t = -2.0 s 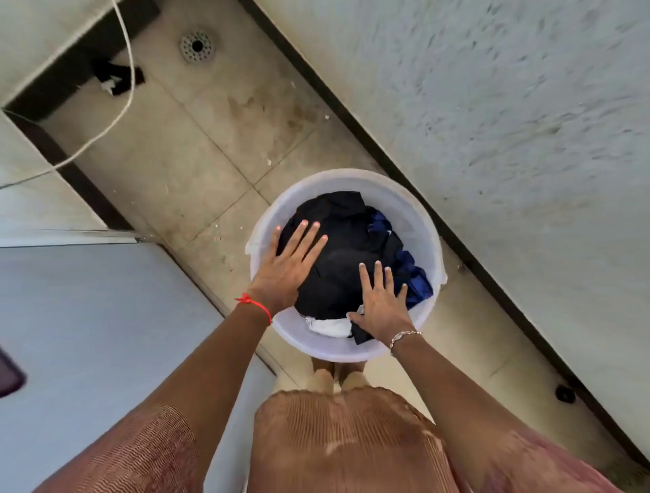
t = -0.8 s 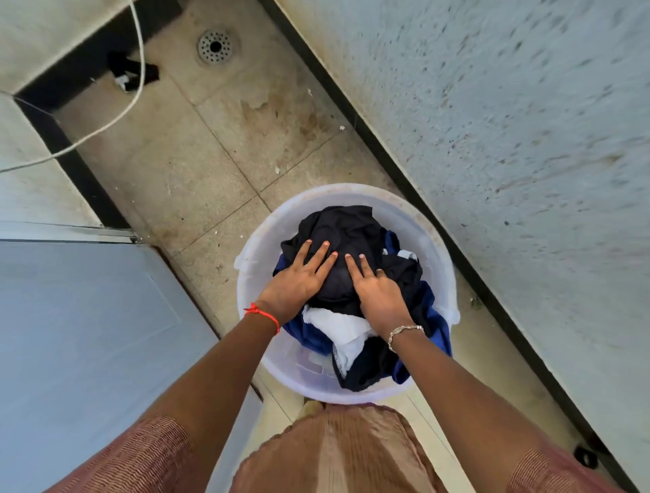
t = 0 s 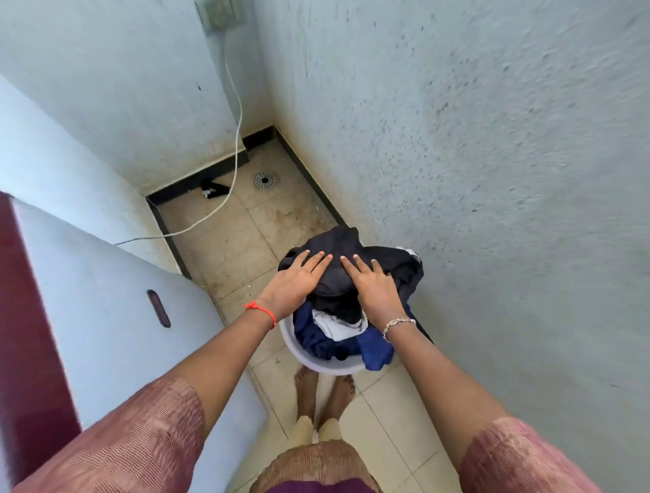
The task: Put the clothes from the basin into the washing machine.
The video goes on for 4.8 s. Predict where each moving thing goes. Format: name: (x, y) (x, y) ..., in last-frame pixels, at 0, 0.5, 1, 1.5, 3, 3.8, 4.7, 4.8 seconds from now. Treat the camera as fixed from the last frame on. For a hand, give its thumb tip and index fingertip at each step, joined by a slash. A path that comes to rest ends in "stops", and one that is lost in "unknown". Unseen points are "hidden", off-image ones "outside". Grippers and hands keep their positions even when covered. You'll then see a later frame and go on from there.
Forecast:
bundle of black and white clothes: (345, 280) (329, 263) (7, 348) hidden outside stops
left hand: (298, 281)/(328, 247) (253, 278)/(295, 228) outside unknown
right hand: (368, 285)/(344, 253) (359, 269)/(320, 228) outside unknown

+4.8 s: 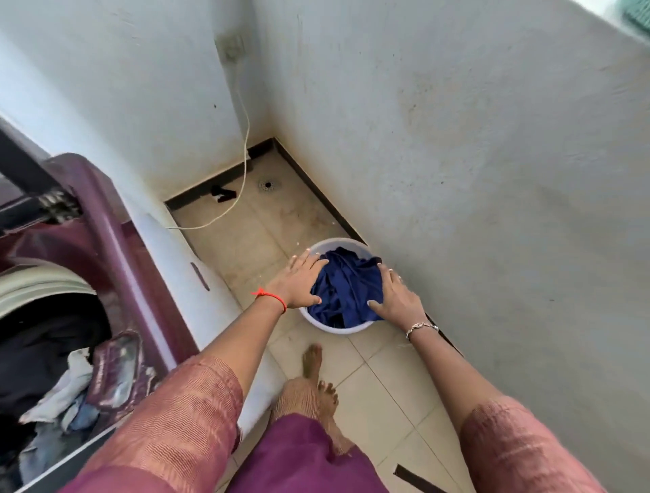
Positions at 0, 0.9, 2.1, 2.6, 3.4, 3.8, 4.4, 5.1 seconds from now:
blue satin garment: (347, 288) (347, 288) (350, 277) (355, 249) (293, 232) outside outside (40, 389)
left hand: (321, 297)/(325, 255) (323, 298)/(338, 268) (327, 296)/(337, 273) (320, 259)/(341, 232) (182, 234)/(224, 163) outside outside outside
right hand: (369, 300)/(383, 261) (333, 306)/(354, 274) (356, 292)/(347, 272) (368, 271)/(354, 241) (336, 245)/(281, 186) (28, 326)/outside outside (54, 391)/(25, 356)

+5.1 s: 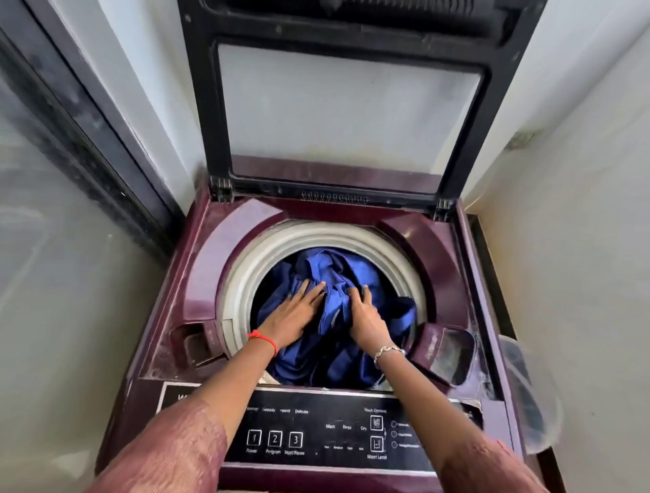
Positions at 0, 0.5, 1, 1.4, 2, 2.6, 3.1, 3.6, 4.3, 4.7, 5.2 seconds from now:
blue satin garment: (333, 315) (325, 316) (317, 301) stops
dark brown garment: (482, 388) (482, 388) (482, 388) (482, 388) (482, 388) (482, 388) (482, 388) (482, 388) (471, 386) (468, 386) (521, 384)
left hand: (297, 319)/(323, 283) (294, 362)/(316, 299) (348, 336)/(369, 293) (465, 350)/(487, 323) (592, 421)/(610, 381) (577, 401)/(591, 374) (518, 384)/(541, 364) (451, 391)/(474, 373) (450, 391)/(468, 366) (459, 382)/(459, 374) (499, 373)/(512, 364)
right hand: (358, 327)/(350, 289) (344, 372)/(339, 301) (379, 335)/(387, 311) (518, 359)/(521, 349) outside (631, 429)/(634, 419) (547, 404)/(558, 393) (464, 416)/(487, 389) (462, 404)/(477, 379) (471, 399)/(466, 387) (525, 396)/(520, 370)

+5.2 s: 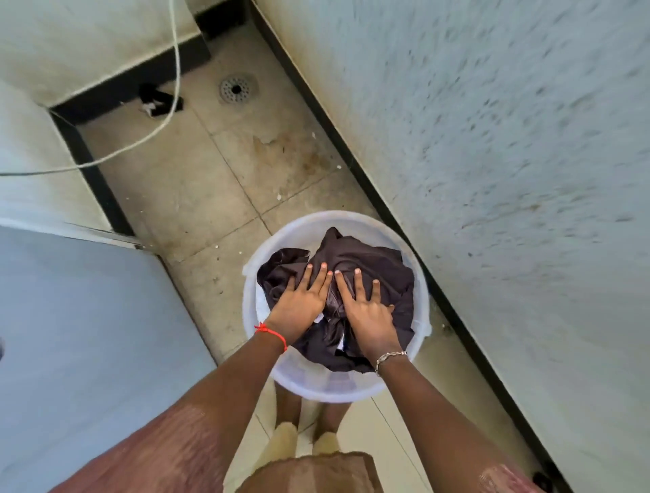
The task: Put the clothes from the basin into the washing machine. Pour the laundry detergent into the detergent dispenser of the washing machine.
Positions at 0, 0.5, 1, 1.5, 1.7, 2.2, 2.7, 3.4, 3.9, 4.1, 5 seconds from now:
dark brown garment: (340, 300) outside hidden hidden hidden hidden hidden hidden hidden hidden hidden
left hand: (310, 295)/(328, 263) (93, 422)/(161, 243) unknown
right hand: (360, 306)/(341, 268) outside/(357, 295) unknown

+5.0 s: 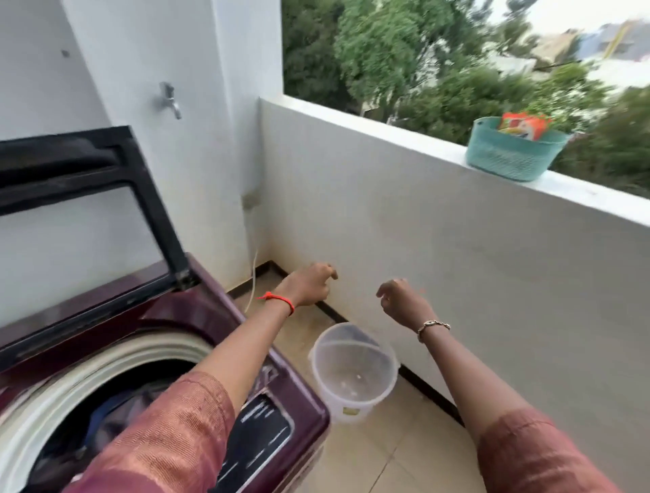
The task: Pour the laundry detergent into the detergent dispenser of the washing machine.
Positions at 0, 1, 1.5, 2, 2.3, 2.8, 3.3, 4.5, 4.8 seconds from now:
orange Tide detergent packet: (524, 128) (524, 128) (524, 128) (516, 135) (515, 136) (530, 109) (508, 86) (148, 325) (111, 335)
metal spoon: hidden (505, 107) (505, 107) (505, 107) (505, 107) (517, 78) (487, 48) (106, 275) (73, 286)
left hand: (319, 284)/(334, 277) (513, 134)/(520, 134) (507, 120)/(504, 119) (500, 135)/(496, 136) (494, 139)/(501, 140) (510, 109)/(515, 106) (499, 110)/(484, 73) (151, 357)/(145, 323) (122, 364)/(117, 328)
right hand: (390, 298)/(377, 298) (560, 136)/(548, 138) (548, 127)/(545, 132) (531, 138)/(540, 141) (536, 138)/(537, 140) (557, 112)/(548, 117) (532, 82)/(528, 84) (105, 289)/(119, 302) (54, 303)/(59, 311)

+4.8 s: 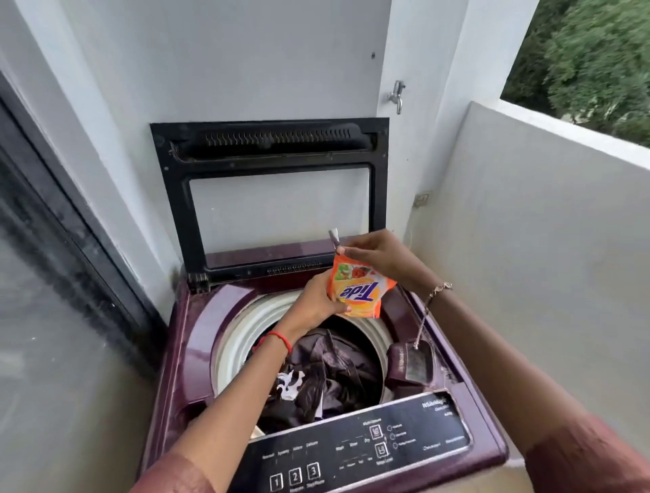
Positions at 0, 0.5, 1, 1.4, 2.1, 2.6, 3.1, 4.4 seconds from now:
orange Tide detergent packet: (357, 287) (351, 262) (364, 270) (372, 265) (375, 290) (371, 291) (372, 285) (373, 293)
metal spoon: (335, 239) (373, 211) (393, 223) (391, 247) (400, 284) (402, 291) (392, 279) (417, 293)
left hand: (350, 311)/(354, 282) (321, 265)/(343, 268) (356, 278)/(379, 277) (355, 257)/(381, 268) (363, 274)/(386, 283) (359, 286)/(382, 288) (356, 280)/(375, 276) (354, 287)/(380, 288)
right hand: (340, 249)/(338, 256) (368, 228)/(369, 238) (391, 233)/(387, 237) (397, 243)/(394, 246) (423, 271)/(399, 279) (414, 282)/(407, 293) (425, 301)/(412, 284) (451, 297)/(439, 296)

